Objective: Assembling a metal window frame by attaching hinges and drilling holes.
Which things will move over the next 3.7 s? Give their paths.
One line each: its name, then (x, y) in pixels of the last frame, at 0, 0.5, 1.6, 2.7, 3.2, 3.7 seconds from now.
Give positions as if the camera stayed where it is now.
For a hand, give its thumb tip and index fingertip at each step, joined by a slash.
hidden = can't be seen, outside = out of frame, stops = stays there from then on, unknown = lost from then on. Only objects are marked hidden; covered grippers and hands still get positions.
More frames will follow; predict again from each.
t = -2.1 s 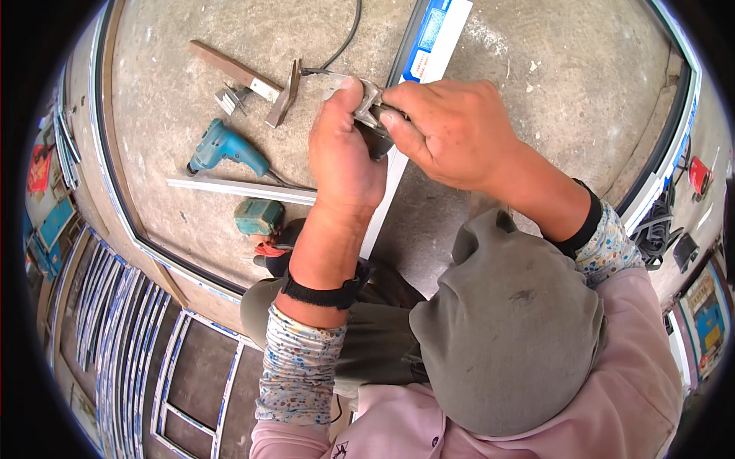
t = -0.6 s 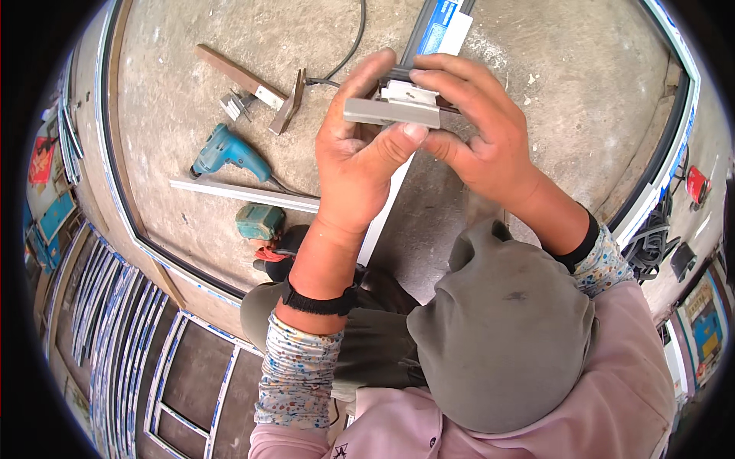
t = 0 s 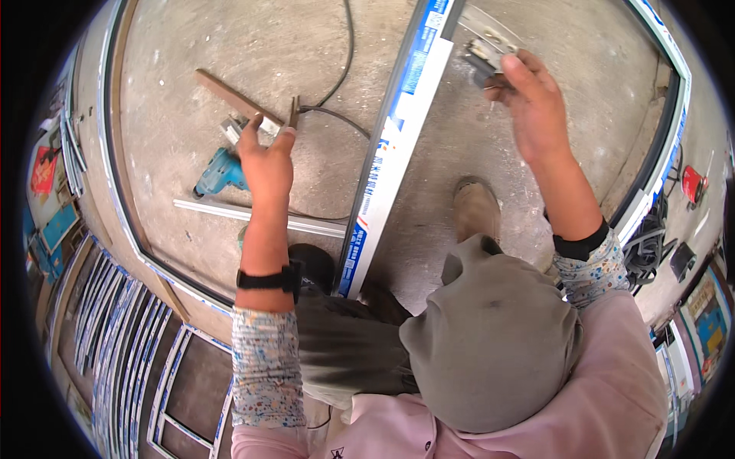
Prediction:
metal hinge jig with pins: (488, 50) (451, 32) (424, 30) (444, 43) (440, 43) (439, 40)
wooden-handled hammer: (250, 109) (255, 108) (568, 31) (551, 60) (551, 60) (534, 78)
left hand: (291, 129)/(264, 113) (303, 141)/(279, 119) (549, 49)/(561, 28) (438, 58)/(440, 25) stops
right hand: (507, 60)/(492, 52) (459, 41)/(467, 29) (457, 34)/(461, 26) (444, 44)/(453, 30) (526, 58)/(525, 27) (537, 71)/(538, 60)

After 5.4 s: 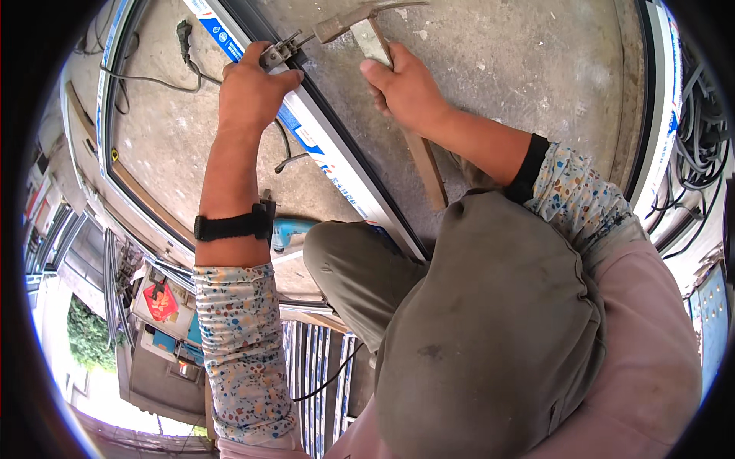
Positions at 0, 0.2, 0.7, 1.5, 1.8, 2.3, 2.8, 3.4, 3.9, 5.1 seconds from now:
metal hinge jig with pins: (280, 54) (280, 54) (285, 54) (286, 54) (286, 54) (290, 56) (301, 33) (251, 140) (258, 136) (258, 136)
metal hinge jig with pins: (267, 202) (267, 202) (267, 202) (267, 202) (267, 202) (267, 202) (267, 202) (267, 202) (267, 202) (270, 237)
wooden-handled hammer: (393, 83) (392, 80) (421, 64) (392, 66) (376, 70) (400, 47) (537, 60) (569, 69) (561, 58) (564, 112)
left hand: (296, 77)/(271, 49) (294, 75)/(270, 50) (297, 73)/(271, 48) (297, 74)/(270, 50) (298, 73)/(271, 48) (301, 74)/(274, 49) (304, 39)/(281, 21) (264, 146)/(249, 145) (276, 230)/(265, 231) (266, 248)/(255, 228)
right hand: (363, 63)/(373, 69) (362, 63)/(373, 68) (396, 29)/(404, 33) (375, 50)/(382, 57) (356, 58)/(367, 61) (377, 29)/(388, 34) (522, 47)/(531, 49) (552, 61)/(562, 56) (550, 50)/(560, 50) (562, 131)/(577, 112)

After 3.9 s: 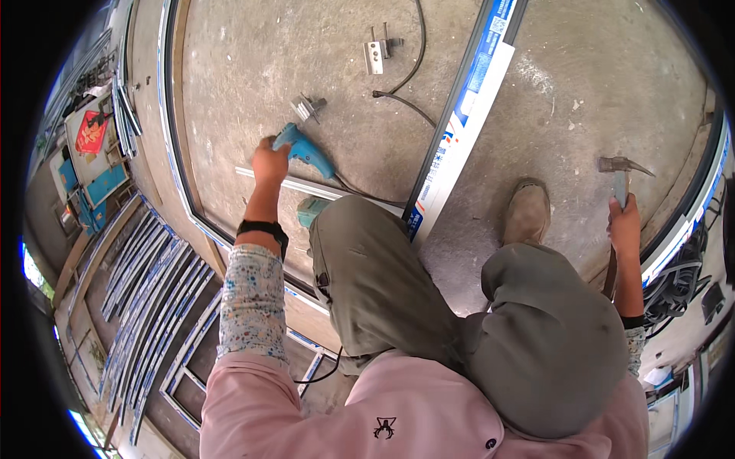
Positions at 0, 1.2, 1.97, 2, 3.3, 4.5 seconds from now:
metal hinge jig with pins: (307, 108) (384, 140) hidden hidden hidden hidden
wooden-handled hammer: (620, 207) (607, 231) (623, 379) (627, 376) hidden hidden
left hand: (288, 140)/(272, 132) (361, 145)/(368, 117) unknown
right hand: (612, 196)/(615, 200) (596, 244)/(606, 240) (611, 393)/(606, 387) (613, 392)/(607, 387) unknown

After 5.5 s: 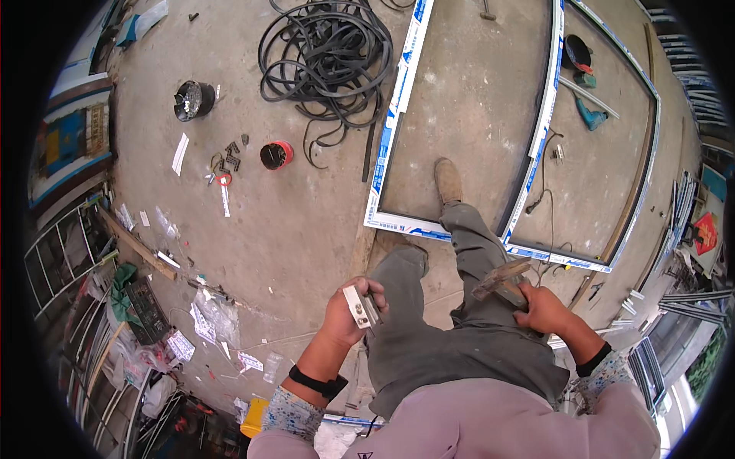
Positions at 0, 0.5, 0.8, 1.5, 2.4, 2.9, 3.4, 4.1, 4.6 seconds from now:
metal hinge jig with pins: (361, 306) (399, 160) (402, 137) (417, 137) (431, 141) (423, 144) (411, 127) (400, 116) (400, 118)
wooden-handled hammer: (510, 290) (519, 174) (485, 128) (471, 140) stops
left hand: (365, 281)/(377, 289) (391, 142)/(406, 142) (388, 122)/(411, 125) (411, 128)/(423, 134) (416, 128)/(424, 121) (416, 129)/(420, 124) (397, 133)/(389, 113) (397, 122)/(399, 93) (395, 123)/(400, 93)
right hand: (517, 316)/(519, 294) (521, 197)/(520, 170) (491, 145)/(490, 125) (467, 163)/(471, 151) (438, 151)/(433, 134) (430, 160)/(430, 133) (415, 133)/(420, 123) (396, 120)/(402, 111) (400, 140)/(414, 116)

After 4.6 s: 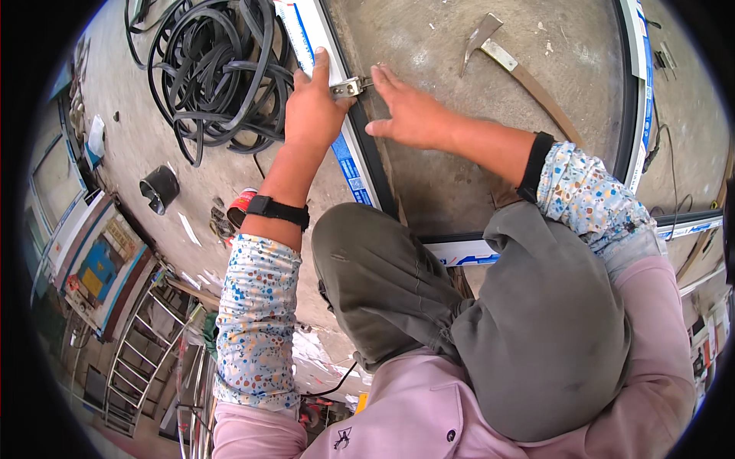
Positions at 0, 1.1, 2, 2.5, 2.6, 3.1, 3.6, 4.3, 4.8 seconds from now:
wooden-handled hammer: (520, 76) (514, 64) (444, 121) (460, 104) (493, 93) (497, 91) (469, 117) (471, 114) (513, 60)
left hand: (348, 99)/(320, 48) (350, 96)/(343, 51) (348, 97)/(337, 52) (348, 97)/(341, 52) (345, 95)/(338, 51) (348, 97)/(338, 54) (353, 91)/(343, 47) (346, 92)/(341, 51) (344, 94)/(336, 49)
right hand: (370, 126)/(379, 67) (521, 82)/(530, 66) (422, 96)/(426, 104) (446, 74)/(445, 85) (472, 61)/(469, 72) (476, 55)/(478, 68) (447, 77)/(452, 92) (457, 76)/(454, 90) (495, 24)/(502, 38)

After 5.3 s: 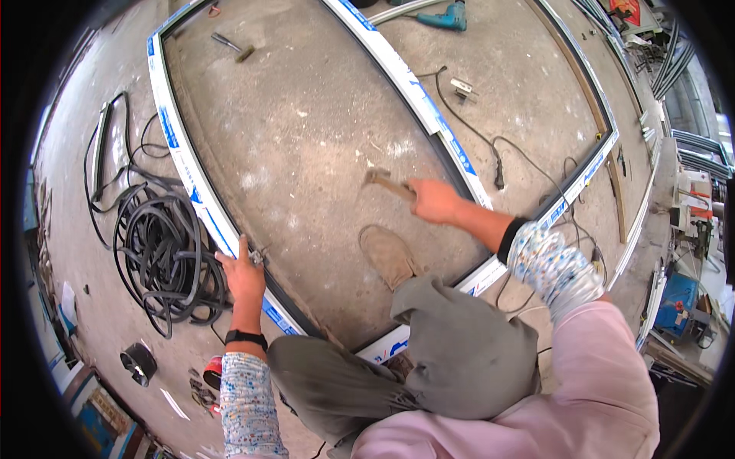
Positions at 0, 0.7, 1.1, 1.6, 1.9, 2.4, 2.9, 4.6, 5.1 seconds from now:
metal hinge jig with pins: (257, 257) (301, 236) (295, 195) (278, 85) (279, 80) (279, 80) (279, 80) (279, 80) hidden
wooden-handled hammer: (402, 190) (372, 195) (374, 196) (368, 188) (346, 140) stops
teal corded drill: (446, 17) (446, 17) (446, 17) (446, 17) (446, 17) (446, 17) (446, 17) (436, 68) (452, 97)
left hand: (259, 265)/(244, 235) (307, 244)/(293, 237) (299, 202)/(293, 201) (247, 194)/(227, 182) (244, 249)/(217, 248) (255, 253)/(221, 257) (255, 253)/(220, 256) (400, 203)/(401, 203) (447, 263)/(441, 256)
right hand: (416, 206)/(411, 191) (379, 225)/(386, 201) (383, 227)/(386, 211) (390, 222)/(394, 206) (367, 157)/(371, 131) (443, 76)/(441, 58) (442, 86)/(440, 75) (399, 278)/(390, 258) (453, 91)/(451, 101)

